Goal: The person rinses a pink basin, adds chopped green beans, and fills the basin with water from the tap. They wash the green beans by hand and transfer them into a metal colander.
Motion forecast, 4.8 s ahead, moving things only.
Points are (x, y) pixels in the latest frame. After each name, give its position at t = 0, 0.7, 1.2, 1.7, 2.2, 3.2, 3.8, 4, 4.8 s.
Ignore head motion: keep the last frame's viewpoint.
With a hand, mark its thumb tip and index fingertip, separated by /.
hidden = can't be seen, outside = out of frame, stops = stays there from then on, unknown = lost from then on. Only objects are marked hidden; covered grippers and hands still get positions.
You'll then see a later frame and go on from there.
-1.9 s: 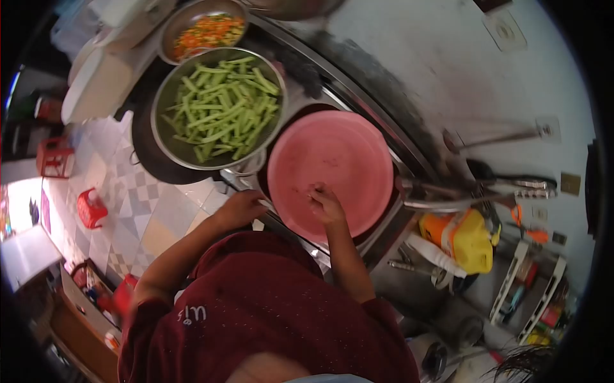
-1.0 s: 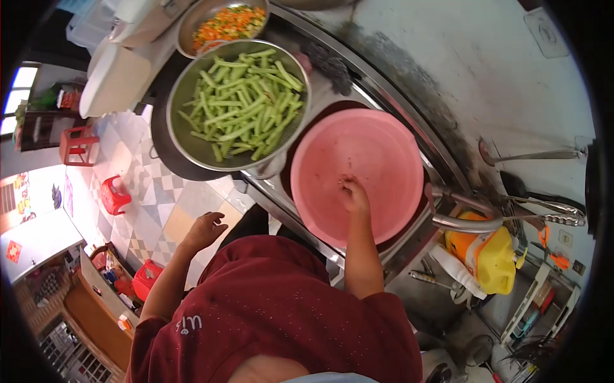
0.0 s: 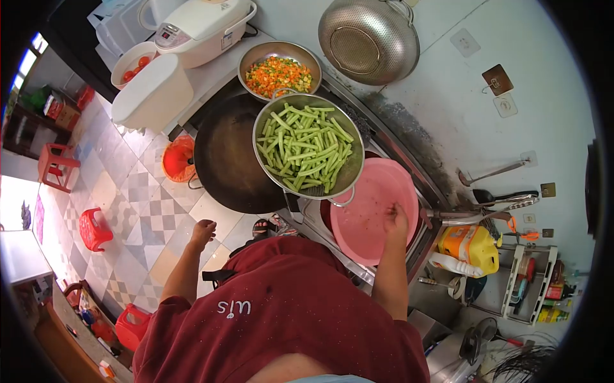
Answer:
left hand: (214, 224)/(214, 225) (207, 239)/(209, 243) (202, 246)/(206, 255) (202, 246)/(205, 251) unknown
right hand: (397, 202)/(396, 202) (331, 146)/(325, 141) (321, 149)/(323, 136) (350, 163)/(355, 155) unknown

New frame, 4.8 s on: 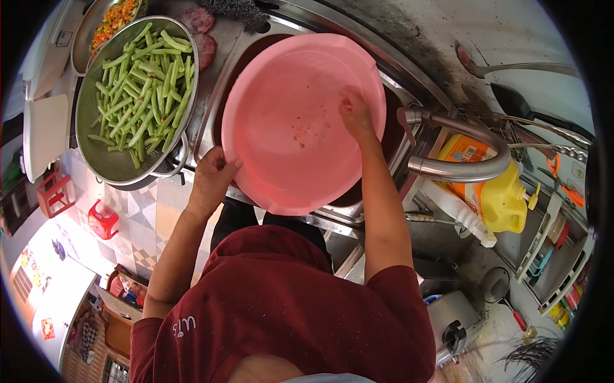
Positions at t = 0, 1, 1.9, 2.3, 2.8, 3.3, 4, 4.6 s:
left hand: (239, 159)/(237, 161) (240, 166)/(238, 167) (241, 167)/(239, 165) (241, 167)/(237, 166) (237, 162)/(235, 158) (239, 156)/(234, 136) (237, 161)/(235, 152) (238, 164)/(234, 151)
right hand: (340, 106)/(341, 95) (307, 121)/(311, 116) (279, 158)/(282, 157) (263, 166)/(264, 165) (275, 159)/(271, 154) (143, 116)/(133, 106) (327, 118)/(336, 112) (312, 86)/(314, 83)

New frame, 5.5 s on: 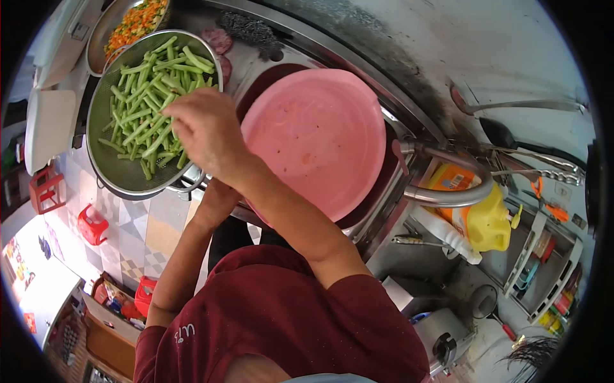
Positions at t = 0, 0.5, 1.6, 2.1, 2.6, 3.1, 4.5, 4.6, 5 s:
right hand: (188, 114)/(184, 106) (332, 150)/(337, 140) (318, 104)/(322, 101) (248, 115)/(251, 103) (339, 143)/(342, 137) (340, 119)/(339, 116) (190, 114)/(175, 104) (222, 111)/(209, 100) (320, 140)/(325, 130)

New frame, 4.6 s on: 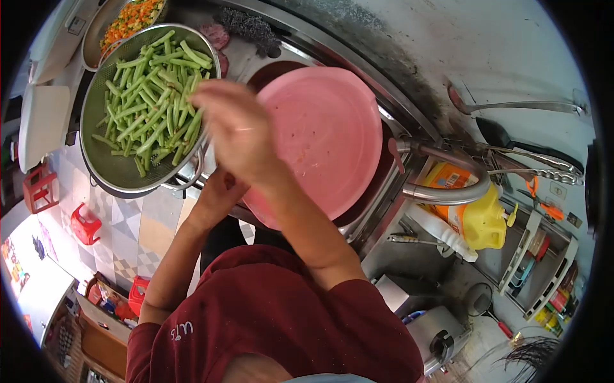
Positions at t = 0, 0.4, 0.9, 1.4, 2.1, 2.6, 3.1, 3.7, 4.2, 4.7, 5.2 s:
pink plastic basin: (311, 146) (305, 147) (292, 145) (282, 141) (305, 149) (304, 150) (308, 147) stops
right hand: (221, 106)/(208, 94) (315, 138)/(321, 128) (306, 124)/(302, 120) (293, 142)/(289, 142) (169, 119)/(157, 104) (328, 167)/(330, 162) (310, 161)/(313, 161) (293, 169)/(295, 168) (301, 149)/(296, 146) (300, 114)/(297, 109) (185, 117)/(166, 106)

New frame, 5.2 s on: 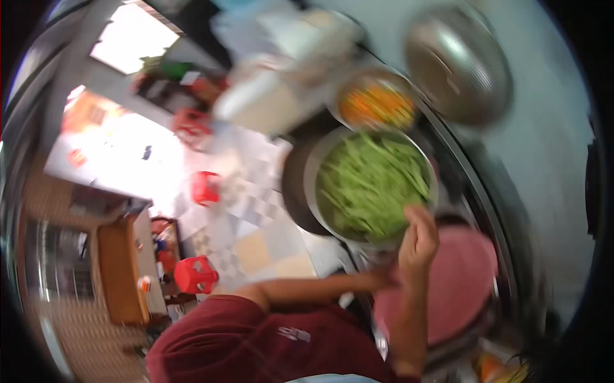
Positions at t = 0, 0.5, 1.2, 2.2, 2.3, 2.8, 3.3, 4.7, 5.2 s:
pink plastic basin: (439, 285) (436, 267) (434, 274) (444, 284) stops
right hand: (414, 228)/(410, 213) (449, 271)/(459, 267) (440, 275)/(446, 268) (433, 288)/(436, 288) (436, 282)/(440, 281) (433, 268)/(436, 265) (418, 286)/(419, 284) (446, 287)/(450, 283) (445, 280)/(446, 280)

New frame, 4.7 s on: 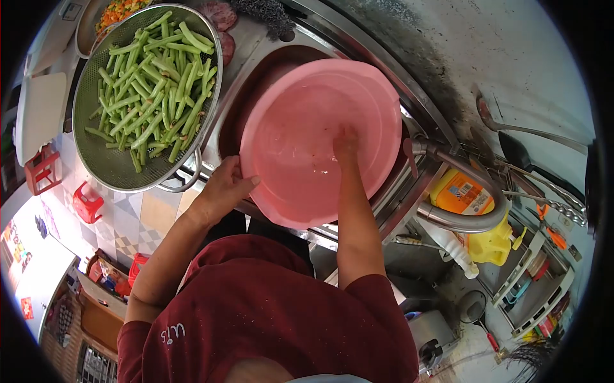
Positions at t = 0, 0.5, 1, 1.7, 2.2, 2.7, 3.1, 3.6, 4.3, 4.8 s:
left hand: (258, 179)/(252, 165) (259, 177)/(252, 162) (259, 178)/(252, 161) (259, 185)/(254, 172) (254, 193)/(257, 174) (251, 188)/(250, 175) (254, 188)/(251, 172) (254, 186)/(251, 171) (249, 178)/(245, 176) (246, 178)/(241, 175)
right hand: (339, 132)/(342, 126) (332, 125)/(335, 125) (306, 126)/(309, 122) (290, 148)/(289, 145) (216, 137)/(207, 126) (343, 148)/(345, 139) (329, 142)/(331, 137) (305, 146)/(305, 146) (374, 169)/(380, 165) (343, 167)/(347, 157)

